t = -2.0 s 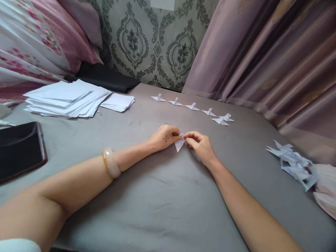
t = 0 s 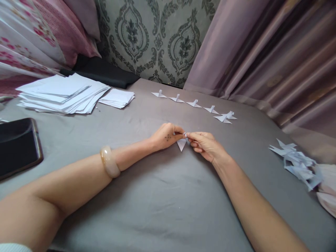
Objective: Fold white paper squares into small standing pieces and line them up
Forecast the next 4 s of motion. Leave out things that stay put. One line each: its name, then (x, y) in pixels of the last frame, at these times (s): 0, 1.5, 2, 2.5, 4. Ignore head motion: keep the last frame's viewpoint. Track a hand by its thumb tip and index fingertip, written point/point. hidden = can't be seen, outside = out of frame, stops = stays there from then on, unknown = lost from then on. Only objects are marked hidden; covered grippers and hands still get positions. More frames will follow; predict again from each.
small folded white paper piece: (182, 142) (183, 142) (183, 141) (183, 142) (180, 135)
left hand: (185, 135)/(185, 139) (187, 135)/(187, 138) (187, 134)/(186, 138) (186, 134)/(185, 139) (171, 131)/(176, 131)

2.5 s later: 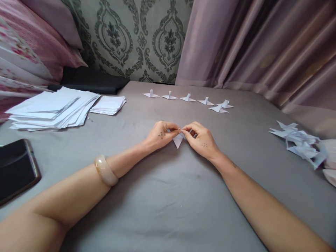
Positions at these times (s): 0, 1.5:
small folded white paper piece: (178, 139) (175, 132)
left hand: (180, 131)/(181, 135) (165, 130)/(171, 129)

